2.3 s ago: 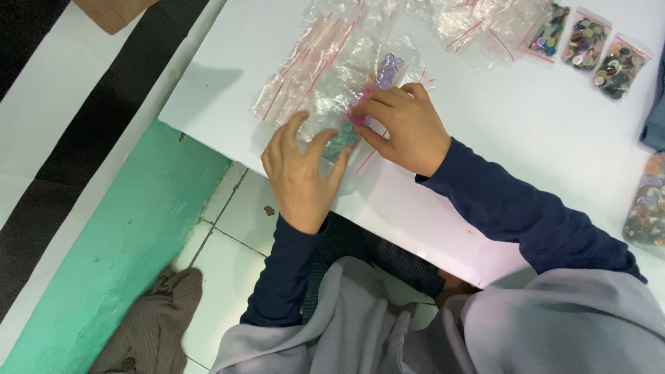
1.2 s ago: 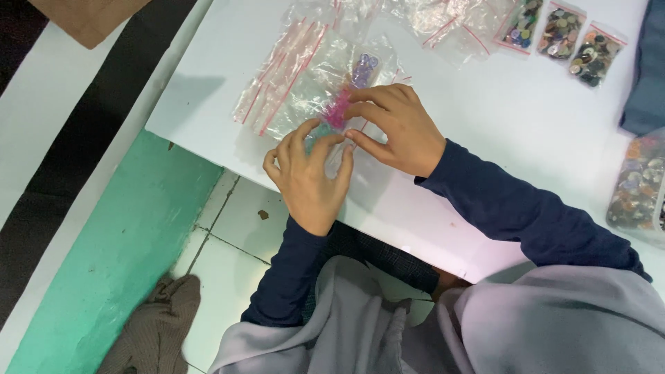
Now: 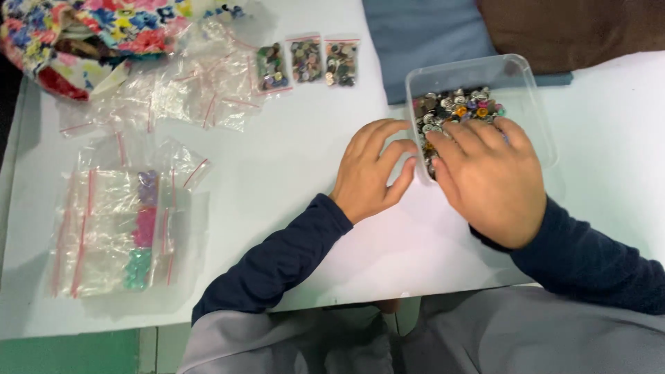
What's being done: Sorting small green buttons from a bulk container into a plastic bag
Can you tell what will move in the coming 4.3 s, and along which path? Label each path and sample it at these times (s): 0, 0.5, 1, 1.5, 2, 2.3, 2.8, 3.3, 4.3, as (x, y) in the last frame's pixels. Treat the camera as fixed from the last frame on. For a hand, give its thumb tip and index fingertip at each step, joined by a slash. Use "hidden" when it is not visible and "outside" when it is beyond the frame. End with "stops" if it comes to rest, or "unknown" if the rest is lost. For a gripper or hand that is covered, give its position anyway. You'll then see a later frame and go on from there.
left hand: (411, 157)/(412, 149) (441, 185)/(450, 113) (452, 156)/(447, 138) (466, 112)/(477, 107) (439, 169)/(460, 134) (442, 139)/(455, 122) (470, 113)/(479, 116) (466, 113)/(473, 109) (447, 110)/(471, 110)
right hand: (436, 159)/(433, 134) (450, 181)/(458, 102) (456, 173)/(456, 128) (472, 132)/(471, 108) (448, 177)/(447, 105) (457, 147)/(459, 118) (464, 133)/(472, 125) (476, 122)/(473, 119) (472, 146)/(475, 120)

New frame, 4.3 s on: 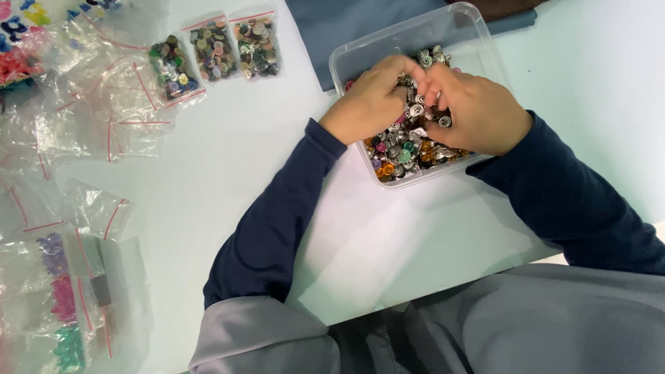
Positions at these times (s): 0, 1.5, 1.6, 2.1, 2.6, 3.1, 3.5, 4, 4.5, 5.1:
amber button: hidden hidden hidden (323, 111) (287, 132) hidden hidden hidden (280, 142) (280, 142)
amber button: hidden (432, 77) (433, 78) (428, 75) (284, 173) (307, 130) stops
left hand: (390, 94)/(419, 89) (380, 103)/(398, 88) (405, 92)/(406, 84) (325, 115)/(321, 106) (293, 134)/(286, 129) (297, 138)/(290, 132) (296, 141)/(290, 137) (297, 144)/(291, 134) (354, 172)/(347, 143) (394, 153)/(406, 81)
right hand: (429, 128)/(428, 96) (447, 72)/(423, 67) (455, 79)/(421, 82) (423, 87)/(428, 68) (285, 176)/(275, 168) (311, 130)/(309, 125) (316, 134)/(314, 126) (313, 137)/(303, 117) (352, 207)/(332, 214) (423, 165)/(424, 115)

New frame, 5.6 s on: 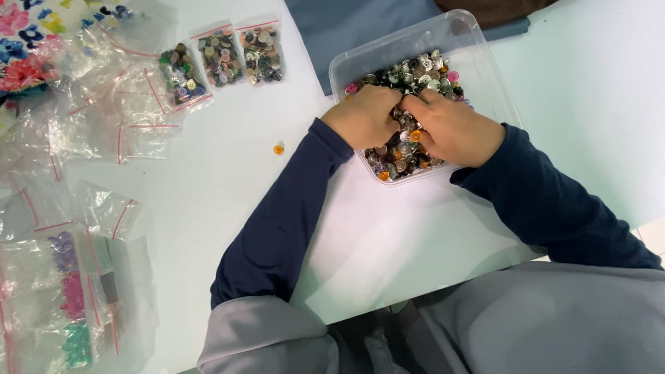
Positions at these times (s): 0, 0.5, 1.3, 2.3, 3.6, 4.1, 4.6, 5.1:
amber button: hidden hidden hidden (355, 115) (233, 159) (240, 160) hidden hidden
amber button: hidden hidden (432, 130) (419, 93) (264, 165) (264, 160) stops
left hand: (395, 116)/(401, 99) (405, 135)/(421, 77) (395, 148)/(407, 150) (363, 112)/(360, 106) (245, 154)/(240, 155) (246, 155)/(246, 156) (272, 169)/(262, 152) (263, 163)/(261, 152)
right hand: (422, 137)/(409, 109) (415, 99)/(412, 80) (438, 140)/(423, 126) (421, 97)/(408, 85) (264, 174)/(259, 161) (282, 159)/(278, 153) (284, 160)/(276, 153) (283, 161)/(278, 146)

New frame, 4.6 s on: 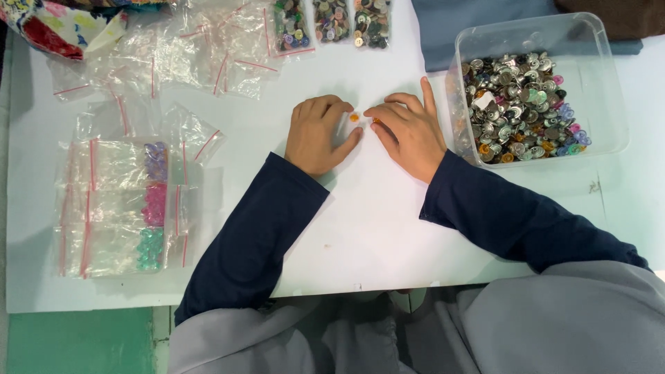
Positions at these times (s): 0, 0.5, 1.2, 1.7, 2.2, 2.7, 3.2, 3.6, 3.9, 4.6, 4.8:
amber button: (354, 117) (347, 115) (341, 122) stops
left hand: (356, 129)/(350, 111) (347, 122)/(348, 112) (342, 131)/(343, 112) (325, 124)/(325, 120) (325, 128)/(326, 124) (343, 135)/(344, 113) (343, 129)/(339, 118) (344, 128)/(341, 113) (344, 129)/(341, 113) (391, 154)/(397, 130) (447, 167)/(451, 144)
right hand: (371, 124)/(366, 114) (372, 124)/(372, 107) (386, 127)/(380, 109) (370, 124)/(371, 115) (373, 123)/(371, 112) (401, 124)/(394, 93) (401, 118)/(391, 96) (374, 128)/(370, 107) (373, 125)/(373, 111) (395, 175)/(383, 160) (527, 139)/(500, 117)

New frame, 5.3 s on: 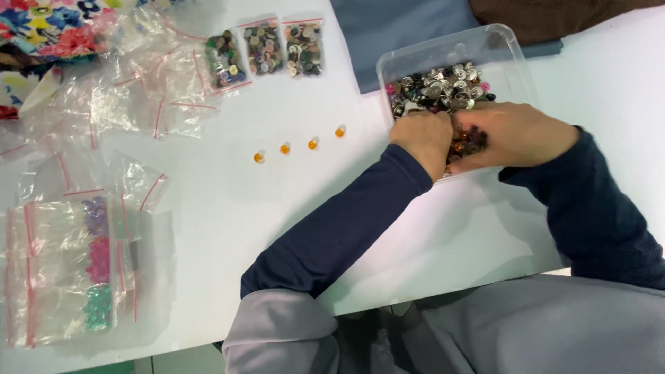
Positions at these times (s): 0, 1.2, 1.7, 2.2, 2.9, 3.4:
amber button: hidden (456, 108) (466, 97) (469, 92) (474, 86) (321, 191)
left hand: (436, 147)/(437, 133) (432, 109)/(445, 112) (433, 107)/(458, 94) (450, 107)/(453, 62) (440, 135)/(420, 135) (321, 170)/(317, 153)
right hand: (453, 172)/(461, 146) (466, 119)/(452, 104) (464, 104)/(465, 93) (463, 99)/(467, 102) (468, 90)/(468, 81) (323, 195)/(313, 185)

